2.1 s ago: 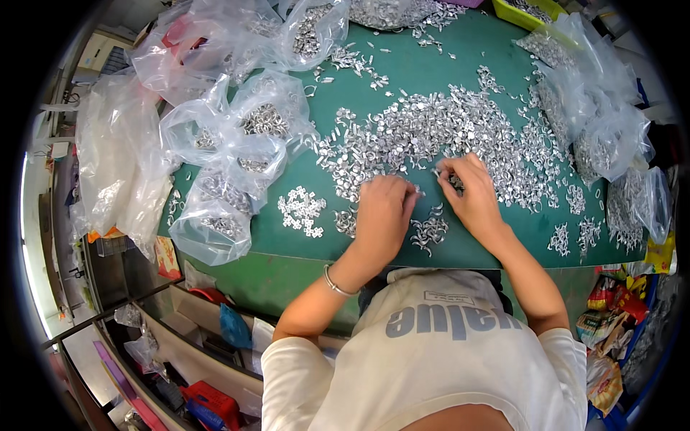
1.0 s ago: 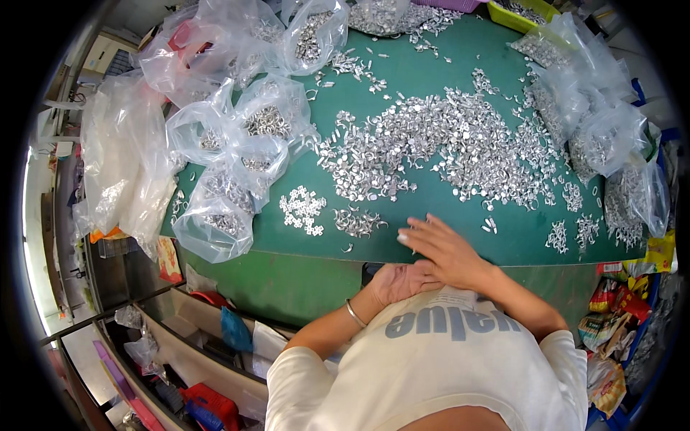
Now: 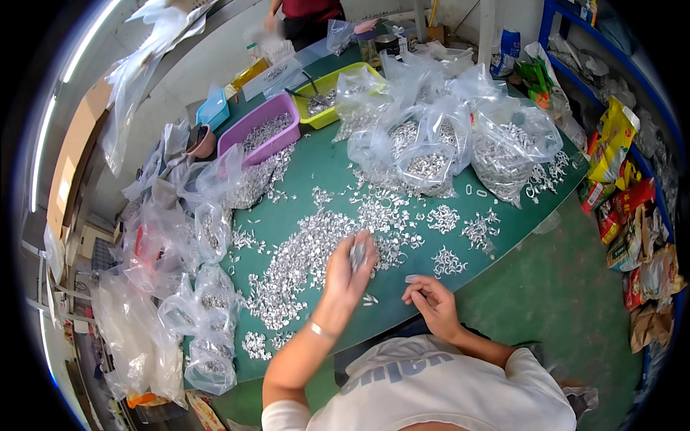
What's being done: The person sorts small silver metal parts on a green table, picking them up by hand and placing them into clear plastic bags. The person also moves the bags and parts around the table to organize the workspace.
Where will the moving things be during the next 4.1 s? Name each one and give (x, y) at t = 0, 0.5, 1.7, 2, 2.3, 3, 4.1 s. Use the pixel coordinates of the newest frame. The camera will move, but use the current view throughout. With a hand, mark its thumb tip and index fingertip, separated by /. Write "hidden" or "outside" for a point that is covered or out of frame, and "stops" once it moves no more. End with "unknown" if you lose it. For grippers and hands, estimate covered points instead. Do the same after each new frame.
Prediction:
bunch of silver ring-shaped parts: (282, 340) (282, 340) (282, 340) (285, 342) (285, 344) (310, 370) (292, 367)
left hand: (351, 234)/(366, 232) (437, 140)/(436, 152) (330, 366)/(350, 361) (315, 361)/(341, 356) (313, 358)/(341, 355) (311, 352)/(324, 350) (286, 350)/(293, 354)
right hand: (412, 296)/(407, 281) (433, 287)/(429, 271) (323, 343)/(310, 336) (308, 348)/(288, 335) (302, 351)/(280, 338) (327, 377)/(309, 373) (337, 334)/(329, 334)

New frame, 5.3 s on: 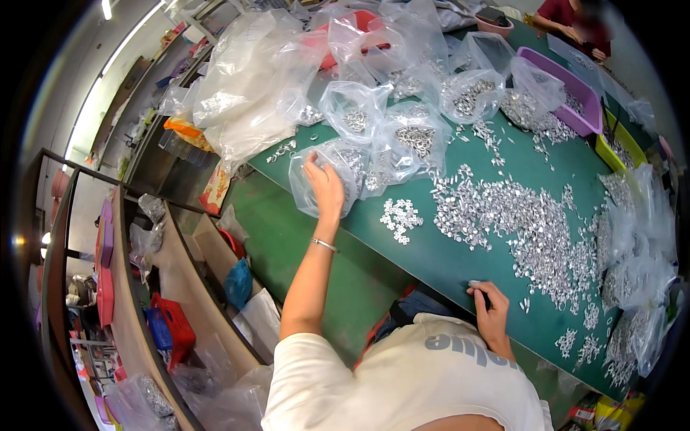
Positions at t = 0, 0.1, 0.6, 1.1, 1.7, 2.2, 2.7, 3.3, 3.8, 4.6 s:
bunch of flower-shaped silver parts: (400, 219) (400, 219) (400, 219) (400, 219) (393, 222) (381, 260) (397, 268) (419, 280) (519, 251) (626, 279)
open clear bag of silver rings: (320, 185) (321, 184) (321, 188) (329, 170) (325, 179) stops
left hand: (327, 164)/(314, 154) (330, 166)/(316, 153) (303, 198)/(288, 197) (308, 169)/(300, 163) (395, 264)/(412, 281) (389, 252)/(410, 256) (393, 268)/(404, 274) (429, 256)/(434, 264) (528, 235)/(535, 238) (638, 268)/(635, 274)
right hand: (478, 291)/(475, 286) (477, 291)/(474, 286) (476, 291)/(473, 286) (470, 288)/(467, 281) (385, 232)/(386, 207) (387, 282)/(380, 261) (390, 295)/(383, 279) (493, 292)/(492, 279) (540, 320)/(551, 310) (553, 332)/(561, 326)

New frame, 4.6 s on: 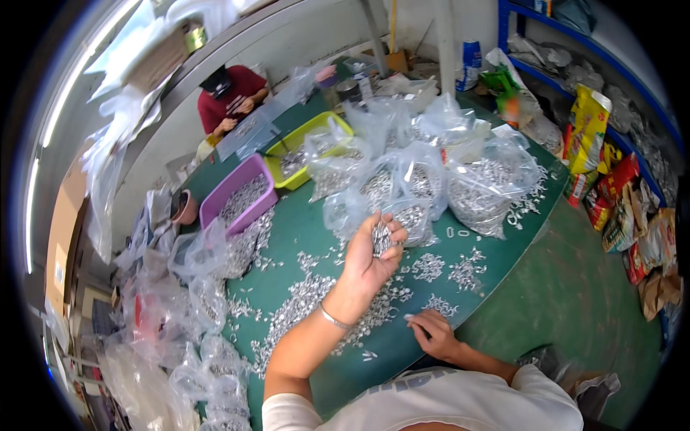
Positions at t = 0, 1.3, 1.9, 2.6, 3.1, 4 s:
left hand: (379, 210)/(384, 216) (510, 133)/(505, 133) (483, 129)/(480, 130) (445, 124)/(446, 122) (314, 335)/(306, 322) (313, 348)/(302, 337)
right hand: (417, 323)/(412, 316) (521, 168)/(518, 162) (520, 163)/(518, 159) (532, 199)/(536, 184) (388, 327)/(376, 310) (340, 330)/(331, 322)

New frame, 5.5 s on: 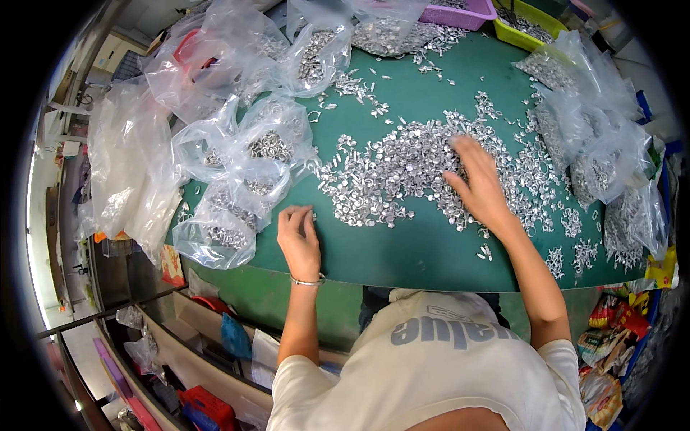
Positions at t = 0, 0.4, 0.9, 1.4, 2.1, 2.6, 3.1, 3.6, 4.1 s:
large heap of silver metal parts: (420, 164) (432, 161) (444, 158) (434, 165) (432, 165) (440, 168) stops
left hand: (310, 217)/(308, 207) (406, 208)/(413, 182) (419, 190)/(432, 163) (421, 229)/(434, 203) (409, 224)/(419, 207) (252, 258)/(238, 256) (411, 230)/(415, 215) (418, 206)/(423, 194) (435, 196)/(436, 189)
right hand: (447, 178)/(452, 146) (432, 243)/(430, 208) (430, 226)/(432, 188) (456, 225)/(457, 195) (460, 221)/(463, 195) (456, 213)/(456, 201) (460, 222)/(463, 203) (507, 238)/(511, 228) (497, 223)/(500, 211)

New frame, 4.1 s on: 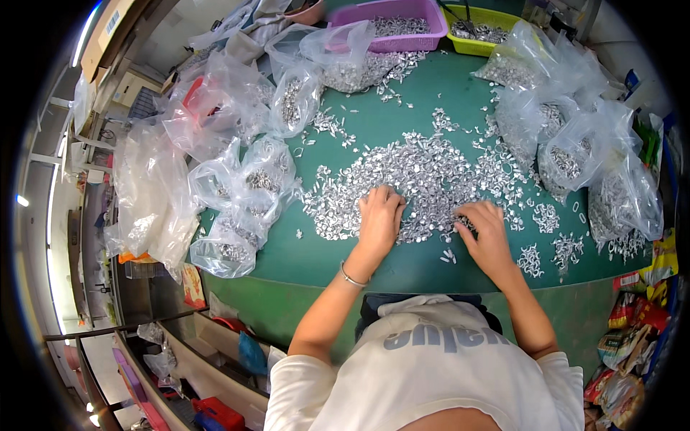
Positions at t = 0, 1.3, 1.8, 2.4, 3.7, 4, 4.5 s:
left hand: (402, 209)/(401, 203) (391, 247)/(392, 228) (395, 258)/(395, 240) (357, 263)/(353, 255) (333, 264)/(335, 252) (326, 248)/(317, 232) (390, 132)/(389, 108)
right hand: (459, 227)/(460, 215) (440, 243)/(441, 236) (446, 243)/(446, 234) (439, 266)/(438, 257) (475, 282)/(477, 273) (478, 282)/(489, 265) (468, 154)/(481, 129)

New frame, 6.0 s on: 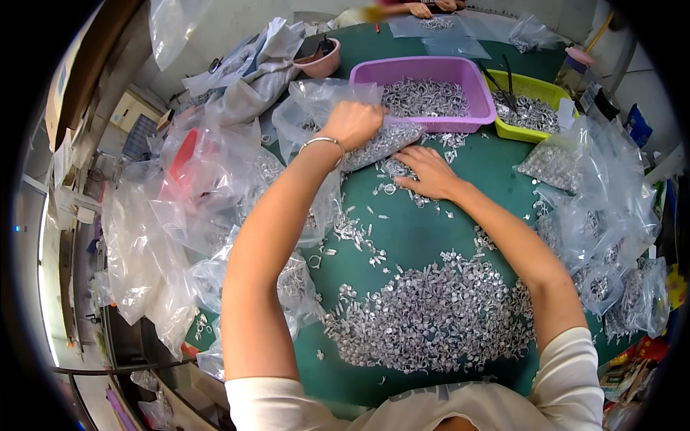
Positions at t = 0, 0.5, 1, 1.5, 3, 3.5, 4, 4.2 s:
clear bag filled with silver parts: (367, 135) (370, 136) (384, 144) (382, 154) stops
loose scatter of silver parts: (401, 172) (392, 196) (422, 212) (422, 218) hidden hidden hidden hidden
single small silver metal piece: hidden hidden hidden hidden hidden (485, 299) (476, 236) (474, 201)
left hand: (380, 117)/(370, 115) (386, 116)/(368, 116) (398, 139)/(392, 139) (406, 223)/(401, 204) (441, 298)/(444, 291) (439, 295)/(443, 289) (467, 234)/(470, 233) (467, 197)/(467, 195)
right hand: (399, 180)/(397, 156) (394, 202)/(388, 180) (442, 160)/(448, 139) (430, 208)/(427, 186) (480, 308)/(484, 297) (480, 303)/(487, 291) (478, 243)/(479, 231) (474, 207)/(474, 197)

